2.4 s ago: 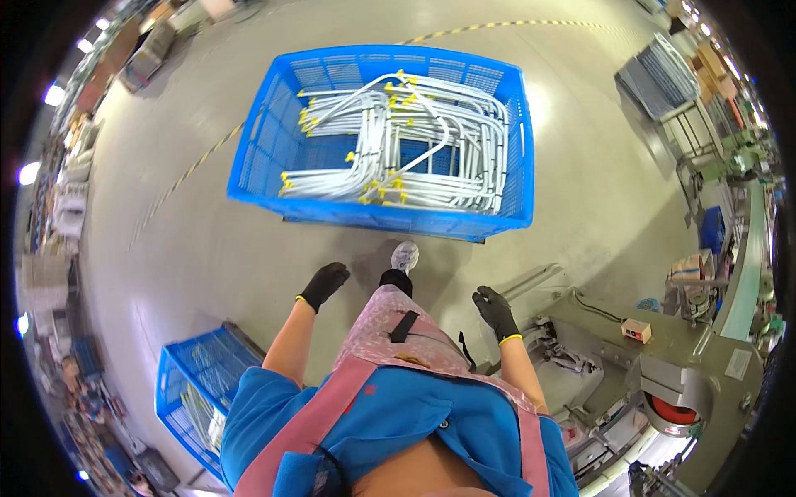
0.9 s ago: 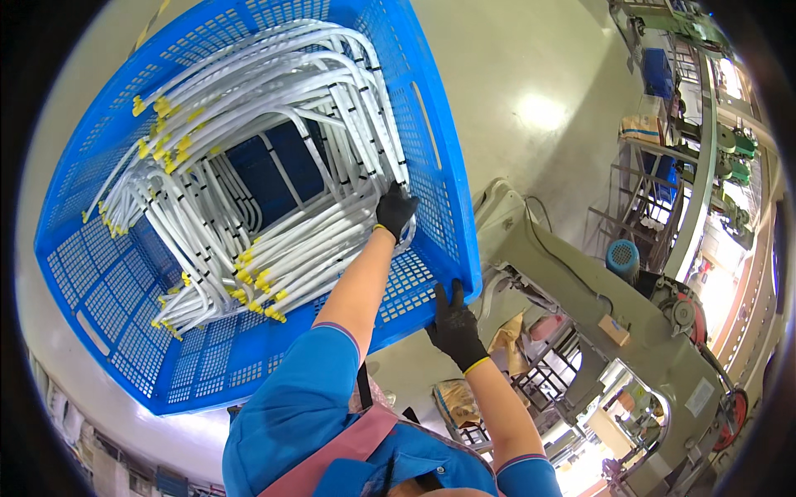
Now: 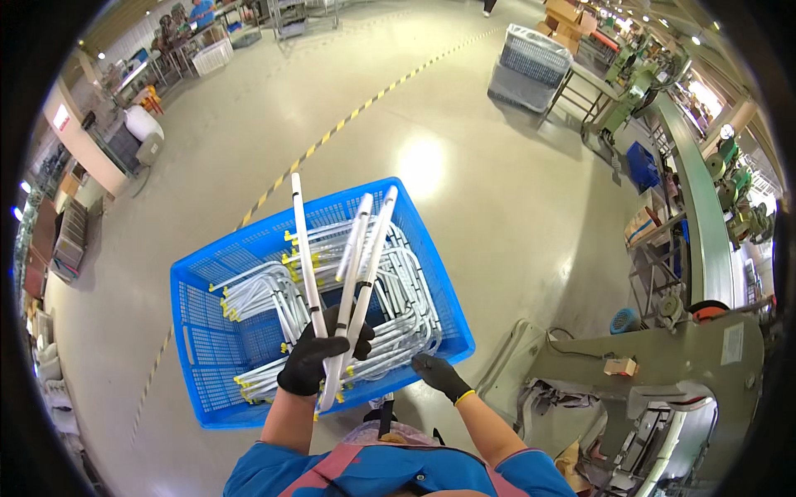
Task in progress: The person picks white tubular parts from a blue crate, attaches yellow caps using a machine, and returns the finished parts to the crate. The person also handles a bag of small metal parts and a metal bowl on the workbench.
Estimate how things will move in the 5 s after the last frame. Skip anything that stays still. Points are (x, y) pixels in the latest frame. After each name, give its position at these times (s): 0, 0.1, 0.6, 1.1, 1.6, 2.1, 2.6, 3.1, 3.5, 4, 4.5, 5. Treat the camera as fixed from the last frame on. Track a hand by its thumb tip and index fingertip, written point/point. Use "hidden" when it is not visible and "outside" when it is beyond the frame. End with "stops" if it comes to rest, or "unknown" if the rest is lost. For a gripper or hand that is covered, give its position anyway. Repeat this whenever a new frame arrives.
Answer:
bunch of white U-shaped tubes with yellow caps: (342, 283) (345, 319) (482, 484) outside outside outside outside outside outside outside outside outside
left hand: (347, 346)/(362, 314) (357, 391)/(371, 344) outside outside outside outside outside outside outside outside outside outside
right hand: (416, 367)/(414, 361) (421, 355)/(411, 352) (506, 437)/(464, 421) (561, 473)/(524, 484) outside outside outside/(620, 486) (627, 474)/(633, 464) (613, 472)/(617, 464) (631, 464)/(642, 444) (629, 452)/(634, 426) (618, 445)/(614, 442)

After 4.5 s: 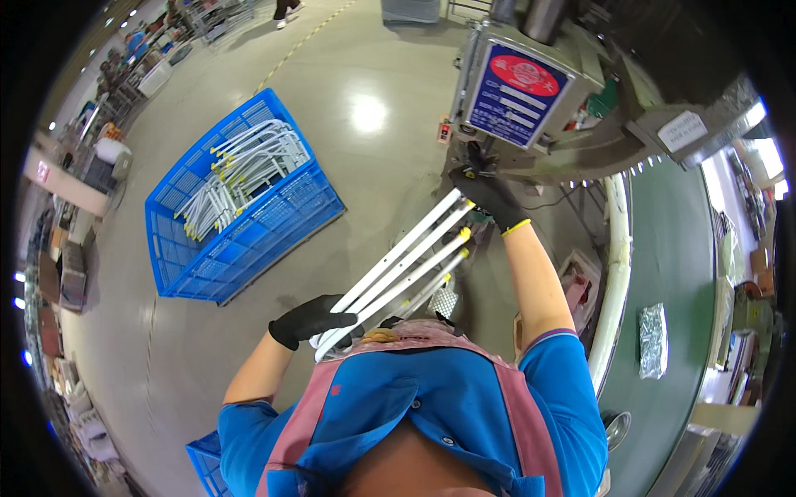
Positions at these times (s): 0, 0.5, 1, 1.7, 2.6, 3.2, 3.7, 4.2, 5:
bunch of white U-shaped tubes with yellow caps: (391, 280) (391, 291) (392, 300) (391, 306) (401, 292) (409, 291) (413, 286) (398, 298) (405, 307)
left hand: (357, 321)/(362, 312) (365, 332)/(373, 327) (368, 332)/(375, 326) (379, 336)/(382, 334) (374, 337)/(375, 325) (384, 341)/(384, 331) (394, 348)/(394, 334) (391, 345)/(391, 336) (394, 362)/(398, 346)
right hand: (451, 175)/(457, 155) (451, 183)/(452, 187) (449, 174)/(453, 180) (443, 171)/(445, 178) (459, 205)/(458, 199) (461, 200)/(458, 197) (464, 186)/(464, 176) (460, 182)/(458, 172) (468, 220)/(462, 213)

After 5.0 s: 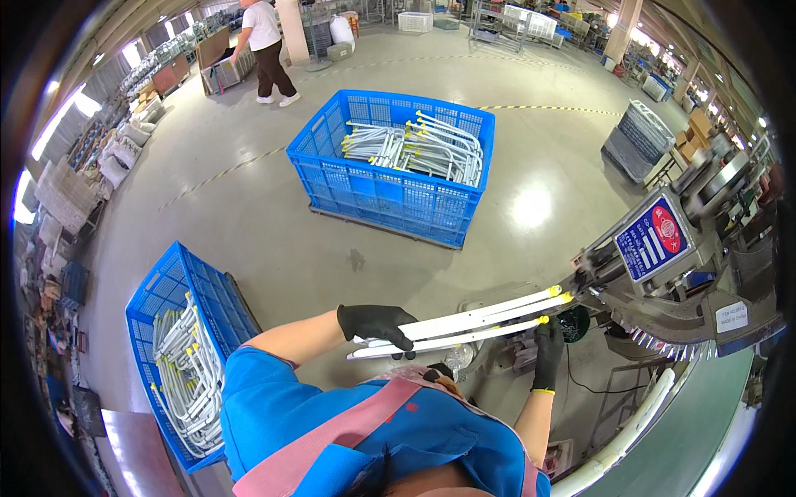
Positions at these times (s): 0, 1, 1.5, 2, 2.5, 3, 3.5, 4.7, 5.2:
bunch of white U-shaped tubes with yellow caps: (458, 328) (452, 317) (454, 314) (453, 321) (448, 325) (433, 250) (413, 222) (441, 280) (434, 291)
left hand: (410, 352)/(421, 348) (409, 345)/(415, 333) (407, 342)/(415, 333) (409, 348)/(421, 331) (411, 356)/(428, 341) (447, 272)/(459, 257) (383, 187)/(424, 176) (393, 289)/(411, 292) (376, 291)/(391, 293)
right hand: (543, 327)/(543, 319) (567, 290)/(570, 284) (566, 290)/(569, 286) (556, 298)/(558, 293) (535, 339)/(532, 333) (481, 341)/(466, 343) (500, 300)/(462, 280) (369, 290)/(363, 291) (525, 314)/(540, 313)

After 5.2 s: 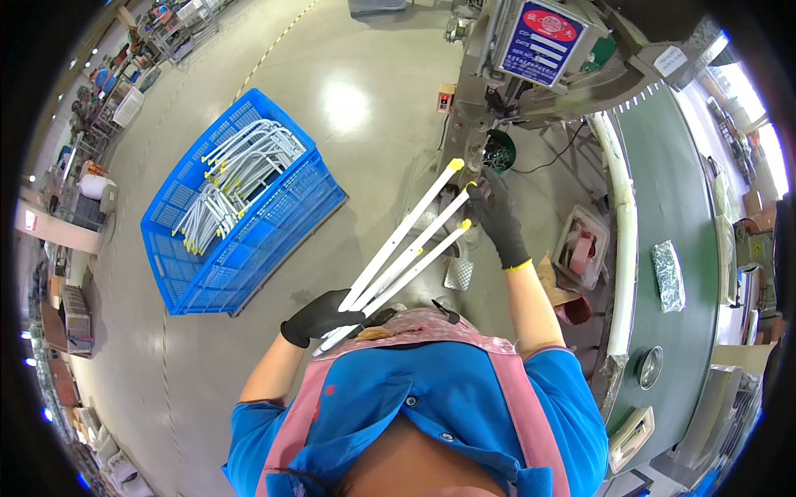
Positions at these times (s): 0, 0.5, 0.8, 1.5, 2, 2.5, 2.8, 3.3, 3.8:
bunch of white U-shaped tubes with yellow caps: (396, 261) (429, 244) (425, 235) (416, 246) (432, 242) (436, 240) (439, 244) stops
left hand: (365, 318)/(372, 302) (395, 301)/(396, 282) (392, 290)/(393, 279) (389, 290)/(390, 285) (406, 303)/(407, 294) (414, 304)/(412, 294) (419, 305)/(416, 294) (421, 313)/(417, 304) (424, 307)/(420, 302)
right hand: (470, 189)/(477, 174) (492, 145)/(493, 138) (482, 140)/(483, 134) (464, 154)/(465, 149) (485, 162)/(483, 158) (481, 155)/(482, 151) (484, 156)/(483, 152) (485, 143)/(483, 132) (477, 136)/(476, 129)

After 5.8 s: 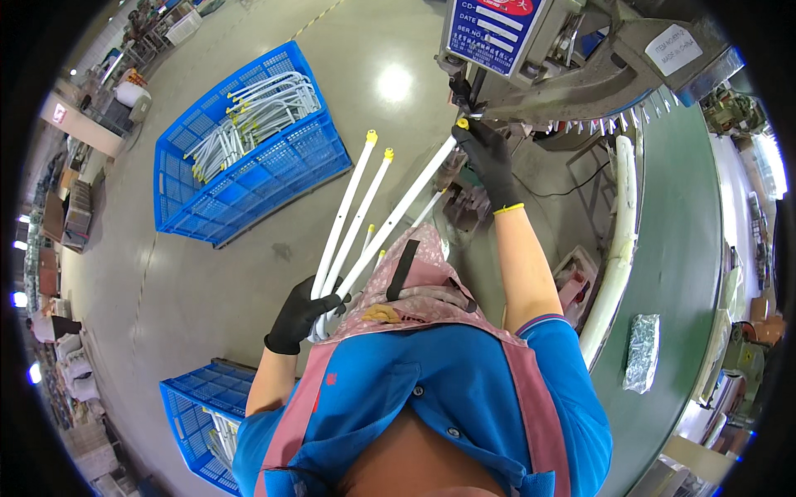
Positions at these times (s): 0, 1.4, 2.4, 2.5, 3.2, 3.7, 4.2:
bunch of white U-shaped tubes with yellow caps: (363, 236) (376, 233) (346, 235) (322, 237) (160, 364) (272, 489) (312, 488)
left hand: (338, 300)/(341, 282) (345, 289)/(348, 282) (335, 293)/(338, 281) (312, 297)/(315, 280) (162, 429)/(145, 381) outside outside
right hand: (457, 132)/(461, 125) (463, 126)/(461, 137) (446, 205)/(438, 203) (431, 211)/(422, 209) (314, 238)/(318, 239) (232, 396)/(229, 395) (268, 423)/(272, 424)

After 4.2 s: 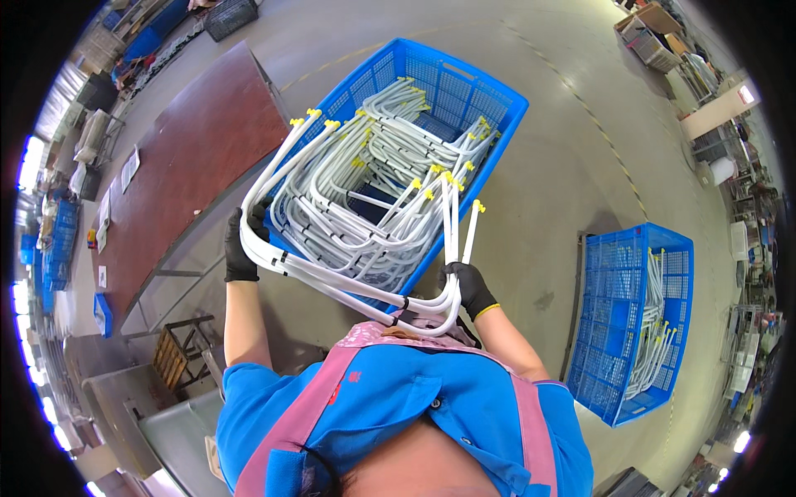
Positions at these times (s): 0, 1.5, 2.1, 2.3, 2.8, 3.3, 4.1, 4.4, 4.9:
bunch of white U-shaped tubes with yellow caps: (348, 288) (454, 146) hidden hidden hidden hidden hidden hidden hidden
bunch of white U-shaped tubes with yellow caps: hidden hidden (646, 315) (646, 315) (647, 315) (648, 315) (699, 320) (676, 332) (673, 315)
left hand: (235, 210)/(264, 197) (536, 268)/(532, 265) (601, 307)/(594, 307) (624, 317)/(619, 317) (622, 321)/(623, 304) (621, 325)/(625, 306) (681, 334)/(680, 330) (666, 346)/(665, 343) (668, 335)/(665, 331)
right hand: (447, 270)/(442, 269) (509, 370)/(509, 371) (591, 379)/(587, 380) (600, 386)/(604, 389) (587, 397)/(594, 400) (588, 398)/(595, 400) (612, 372)/(607, 370) (629, 358)/(624, 353) (616, 348)/(616, 346)

